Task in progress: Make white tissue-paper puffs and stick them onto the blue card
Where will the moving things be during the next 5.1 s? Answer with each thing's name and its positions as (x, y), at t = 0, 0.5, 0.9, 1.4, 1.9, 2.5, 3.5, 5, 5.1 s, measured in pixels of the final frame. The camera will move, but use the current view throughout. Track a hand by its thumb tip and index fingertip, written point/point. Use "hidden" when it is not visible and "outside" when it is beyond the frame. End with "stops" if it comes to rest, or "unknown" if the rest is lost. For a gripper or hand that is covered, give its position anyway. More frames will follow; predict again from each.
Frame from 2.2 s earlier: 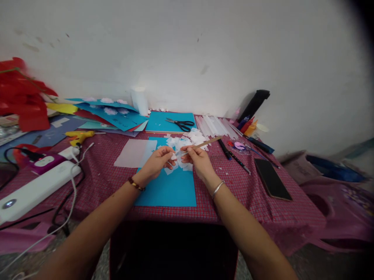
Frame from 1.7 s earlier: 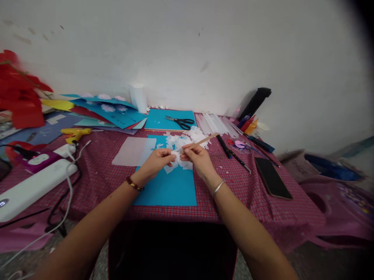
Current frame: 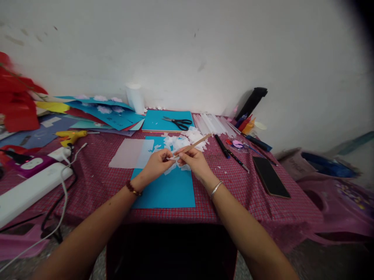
wooden stick: (193, 145) (202, 142) (196, 144) (203, 141) (199, 142) (197, 143) (201, 139) (199, 172) (199, 176)
left hand: (176, 160)/(172, 160) (171, 153)/(169, 156) (174, 158)/(172, 161) (173, 158)/(170, 160) (173, 159)/(169, 159) (170, 159)/(168, 160) (163, 154)/(164, 145) (153, 162)/(156, 148) (154, 154)/(159, 144)
right hand: (178, 154)/(178, 153) (183, 149)/(184, 147) (179, 152)/(180, 151) (186, 147)/(186, 147) (184, 150)/(184, 149) (182, 151)/(183, 150) (189, 147)/(190, 146) (201, 186)/(195, 186) (201, 187)/(197, 189)

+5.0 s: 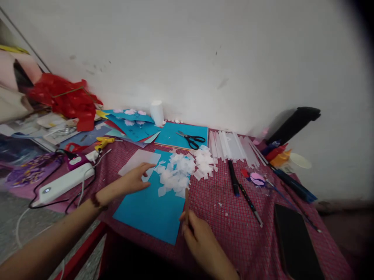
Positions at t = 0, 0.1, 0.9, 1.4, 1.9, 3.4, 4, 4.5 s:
wooden stick: (187, 208) (186, 212) (190, 197) (179, 191) hidden (206, 159) (196, 186) (197, 188)
pile of white tissue squares: (175, 173) (175, 173) (175, 173) (179, 169) (193, 159) (196, 157) stops
left hand: (148, 182)/(157, 167) (152, 173)/(162, 162) (157, 181)/(167, 167) (168, 180)/(170, 184) (190, 152)/(193, 150) (186, 149)/(190, 150) (160, 163)/(160, 164) (170, 166)/(178, 161)
right hand: (184, 226)/(178, 223) (184, 227)/(178, 227) (186, 202)/(188, 188) (184, 188)/(184, 186) (202, 157)/(201, 152) (207, 158)/(201, 161) (196, 184)/(188, 183) (199, 186)/(189, 182)

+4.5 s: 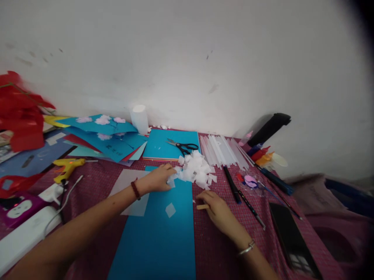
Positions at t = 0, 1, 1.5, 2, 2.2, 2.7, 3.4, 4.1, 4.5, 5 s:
wooden stick: (205, 207) (206, 206) (205, 206) (204, 206) (204, 206) (197, 199) (233, 187) (209, 193) (205, 187) (197, 200)
white tissue-paper sheet: (129, 190) (129, 190) (129, 190) (129, 190) (129, 190) (129, 190) (129, 190) (129, 190) (131, 192) (136, 190)
single white tissue square: (171, 210) (171, 210) (171, 210) (171, 210) (171, 210) (171, 210) (179, 201) hidden hidden hidden
left hand: (169, 184)/(176, 176) (193, 166)/(198, 166) (176, 168)/(177, 167) (179, 164)/(178, 165) (192, 161)/(194, 163) (174, 176)/(180, 173) (176, 197)/(179, 200) (153, 166)/(155, 161) (130, 182)/(134, 176) (138, 179)/(136, 181)
right hand: (207, 204)/(195, 201) (205, 203)/(196, 201) (206, 203)/(196, 201) (205, 203)/(195, 201) (205, 203)/(195, 201) (202, 195)/(192, 185) (219, 185)/(212, 183) (214, 191)/(203, 183) (206, 190)/(199, 187) (198, 203)/(190, 201)

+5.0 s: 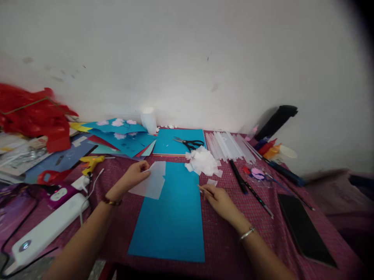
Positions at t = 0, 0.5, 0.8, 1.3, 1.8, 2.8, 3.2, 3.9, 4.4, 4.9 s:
wooden stick: (204, 190) (210, 188) (211, 188) (208, 185) (225, 213) stops
white tissue-paper sheet: (149, 180) (189, 202) (188, 200) (185, 205) (173, 240) (174, 216) (174, 217) (176, 218) (171, 219) (173, 212)
left hand: (150, 171)/(148, 172) (181, 222)/(194, 219) (174, 216)/(182, 213) (175, 216)/(177, 222) (154, 255)/(164, 255) (159, 216)/(160, 201) (159, 216)/(159, 203) (161, 210)/(161, 211) (161, 208)/(162, 212) (153, 196)/(154, 186)
right hand: (204, 192)/(197, 191) (209, 188)/(203, 183) (209, 187)/(203, 184) (211, 191)/(205, 185) (211, 254)/(204, 219) (195, 223)/(194, 205) (194, 223)/(192, 207) (192, 220)/(189, 205) (178, 212)/(175, 200) (176, 206)/(178, 206)

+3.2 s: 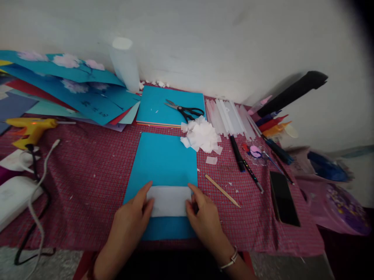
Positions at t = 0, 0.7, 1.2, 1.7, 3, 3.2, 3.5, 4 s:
black-handled scissors: (185, 110) (185, 110) (185, 110) (185, 110) (181, 110) (181, 110) (178, 100) (206, 136)
white tissue-paper sheet: (169, 201) (171, 201) (166, 203) (172, 199) (140, 149) (136, 149) (126, 142) (122, 144)
left hand: (150, 198)/(149, 183) (152, 192)/(152, 191) (152, 190)/(153, 194) (141, 186)/(140, 168) (142, 143)/(143, 137) (136, 140)/(140, 136) (122, 141)/(133, 131) (122, 143)/(128, 128)
right hand: (190, 201)/(188, 185) (189, 200)/(185, 184) (173, 194)/(169, 181) (173, 193)/(175, 191) (190, 117)/(183, 108) (192, 113)/(182, 106) (187, 104)/(179, 97) (219, 152)/(197, 125)

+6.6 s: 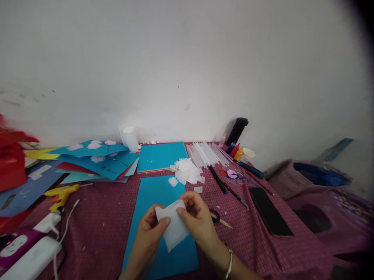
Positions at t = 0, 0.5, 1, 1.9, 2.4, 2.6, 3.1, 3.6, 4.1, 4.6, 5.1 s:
black-handled scissors: (213, 216) (213, 216) (197, 220) (193, 240) (188, 243) (186, 242) (186, 241) (187, 240) (187, 237) (190, 236) (192, 236)
white tissue-paper sheet: (174, 223) (175, 227) (160, 222) (136, 215) (147, 218) (148, 218) (149, 216) (150, 215) (153, 213) (161, 215) (167, 215)
left hand: (172, 216)/(166, 213) (181, 230)/(180, 219) unknown
right hand: (178, 209)/(181, 201) (178, 209)/(177, 198) (215, 236)/(200, 221) (198, 264)/(185, 234) (189, 264)/(178, 237) (187, 263)/(178, 236) (187, 258)/(179, 233) (188, 256)/(180, 232) (189, 253)/(182, 235) (195, 255)/(185, 235) (196, 253)/(185, 236)

